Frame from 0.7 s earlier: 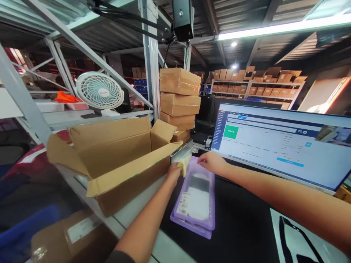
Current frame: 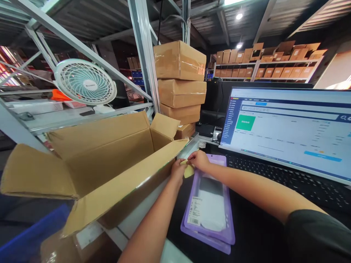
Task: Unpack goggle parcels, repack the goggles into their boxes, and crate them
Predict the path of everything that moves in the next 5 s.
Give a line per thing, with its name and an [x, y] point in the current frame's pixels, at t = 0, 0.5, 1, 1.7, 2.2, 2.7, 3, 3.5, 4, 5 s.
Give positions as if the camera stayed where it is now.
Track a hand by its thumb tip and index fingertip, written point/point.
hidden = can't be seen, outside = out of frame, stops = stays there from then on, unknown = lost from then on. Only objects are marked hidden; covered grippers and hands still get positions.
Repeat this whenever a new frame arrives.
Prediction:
yellow sticker sheet: [188, 169] [188, 169] [188, 169] [188, 170] [188, 169] [188, 170] [188, 168] [192, 161] [200, 162] [197, 164]
left hand: [187, 159]/[187, 160] [188, 159]/[188, 160] [189, 159]/[189, 161] [188, 158]/[188, 162] [187, 159]/[186, 160] [189, 160]/[188, 161] [189, 159]/[188, 161] [195, 162]/[190, 156] [202, 164]/[199, 158] [195, 161]/[191, 167]
right hand: [186, 160]/[189, 160] [187, 159]/[190, 161] [187, 160]/[191, 161] [187, 161]/[190, 162] [189, 156]/[190, 157] [187, 158]/[189, 156] [187, 157]/[189, 155] [273, 186]/[269, 165] unknown

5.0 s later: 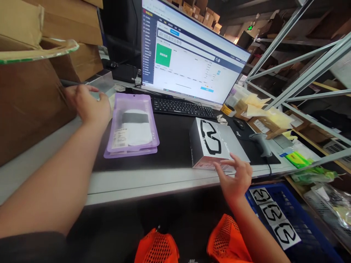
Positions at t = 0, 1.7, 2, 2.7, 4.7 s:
silver box with goggle print: [208, 142] [208, 142] [208, 142] [219, 153] hidden
silver box with grey lettering: [233, 145] [233, 145] [233, 148] [258, 164] [297, 254]
yellow sticker sheet: [111, 101] hidden [136, 115] [136, 115] hidden
right hand: [220, 162]/[233, 154] [251, 166]/[249, 163] [253, 151]/[238, 150] [278, 189]/[262, 157] [309, 247]/[302, 243]

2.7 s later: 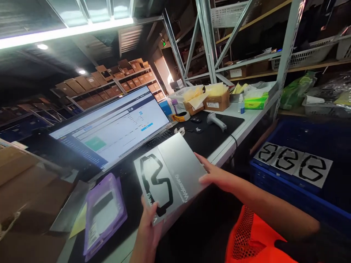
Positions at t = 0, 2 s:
silver box with grey lettering: [185, 168] [342, 181]
right hand: [200, 181]/[193, 155] [347, 162]/[340, 163]

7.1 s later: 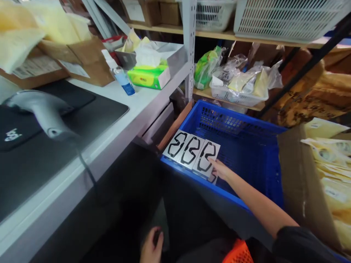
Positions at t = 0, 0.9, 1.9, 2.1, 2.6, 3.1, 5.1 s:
silver box with goggle print: [191, 150] [193, 149] [230, 159] [220, 168] [219, 171] stops
silver box with goggle print: [177, 145] [177, 145] [177, 145] [179, 142] [176, 144] [224, 151] hidden
left hand: [161, 232]/[160, 229] [198, 163]/[188, 150] [229, 173]/[222, 156] [197, 152]/[189, 141] [184, 154]/[172, 144] [225, 163]/[216, 147] [184, 154]/[180, 148]
right hand: [208, 158]/[206, 159] [217, 159]/[217, 155] [230, 159]/[232, 155] [223, 164]/[224, 161] [226, 164]/[232, 159] [222, 152]/[235, 145] unknown

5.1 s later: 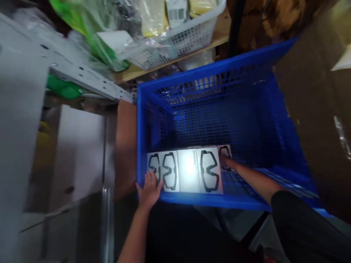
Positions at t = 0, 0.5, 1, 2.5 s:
left hand: [159, 181]/[153, 173] [152, 246]/[147, 227] unknown

